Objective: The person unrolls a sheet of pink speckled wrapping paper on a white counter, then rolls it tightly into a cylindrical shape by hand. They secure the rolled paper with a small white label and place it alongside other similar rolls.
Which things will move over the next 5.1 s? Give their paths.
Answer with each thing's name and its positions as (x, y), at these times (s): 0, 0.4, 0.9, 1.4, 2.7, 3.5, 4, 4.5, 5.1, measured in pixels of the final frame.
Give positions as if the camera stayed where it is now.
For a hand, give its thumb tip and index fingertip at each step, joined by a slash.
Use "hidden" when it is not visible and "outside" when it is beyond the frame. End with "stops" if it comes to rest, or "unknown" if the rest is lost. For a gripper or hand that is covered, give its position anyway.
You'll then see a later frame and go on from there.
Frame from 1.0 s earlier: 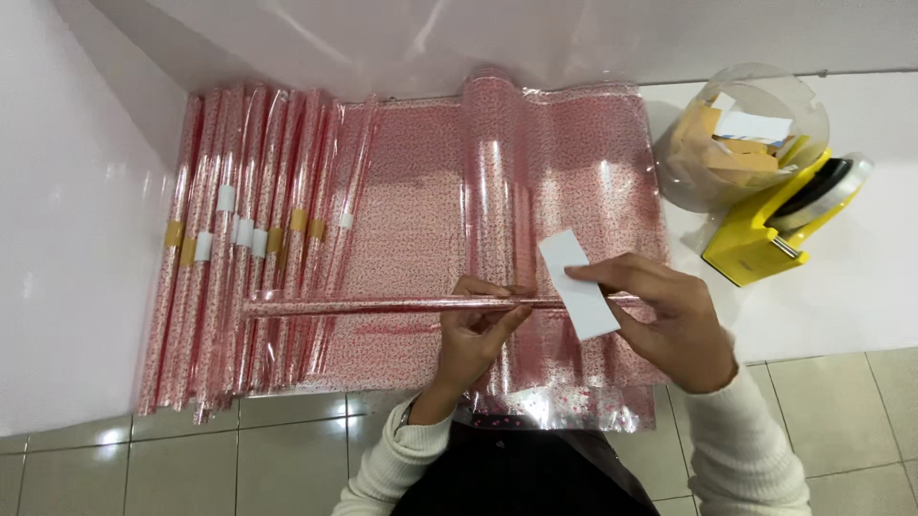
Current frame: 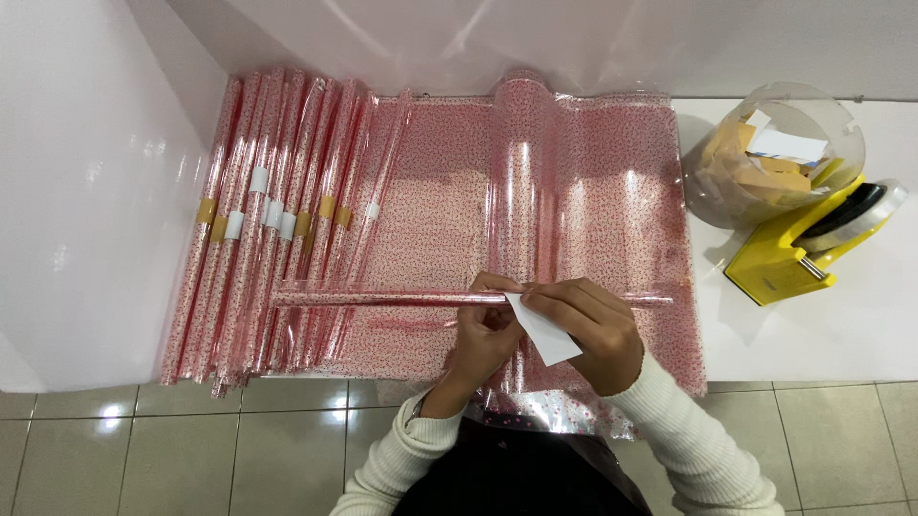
rolled pink speckled wrapping paper: (472, 298) (474, 296) (474, 295) (479, 292) (473, 282) (492, 281) (492, 276) (497, 278) (524, 288)
small white paper label: (544, 330) (524, 322) (528, 304) (532, 307) (521, 313) (505, 290) (507, 279) (515, 279) (557, 290)
left hand: (535, 311)/(514, 292) (524, 308)/(505, 292) (510, 299)/(517, 291) (498, 293)/(505, 288) (482, 294)/(476, 283) (483, 271)/(479, 282) (488, 279)/(476, 279) (514, 286)/(492, 271) (545, 298)/(524, 283)
right hand: (529, 301)/(521, 307) (534, 301)/(527, 294) (541, 304)/(535, 302) (539, 303)/(528, 293) (535, 301)/(518, 296) (522, 300)/(509, 291) (531, 296)/(517, 287) (540, 300)/(531, 294) (846, 260)/(823, 265)

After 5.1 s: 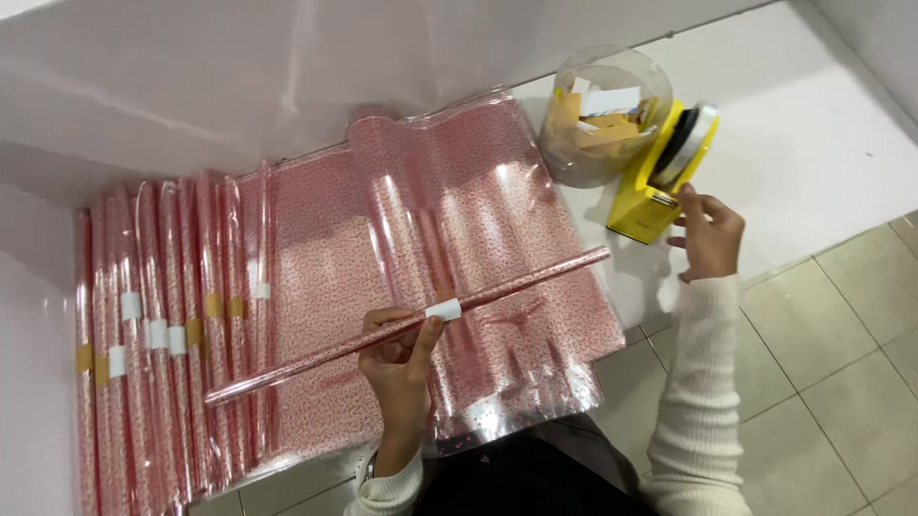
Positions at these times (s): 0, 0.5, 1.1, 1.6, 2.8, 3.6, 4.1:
rolled pink speckled wrapping paper: (412, 321) (420, 316) (423, 319) (415, 324) (391, 383) (446, 340) (450, 314)
small white paper label: (443, 311) (450, 308) (457, 310) (445, 310) (412, 353) (430, 348) (464, 302)
left hand: (435, 323)/(411, 316) (442, 320)/(420, 312) (450, 322)/(428, 312) (440, 323)/(411, 325) (416, 369)/(386, 379) (406, 358)/(397, 354) (439, 415)/(439, 408)
right hand: (688, 185)/(676, 194) (658, 214)/(677, 191) (651, 210)/(653, 224) (626, 268)/(633, 271) (411, 348)/(430, 367) (428, 355)/(437, 342) (485, 282)/(473, 288)

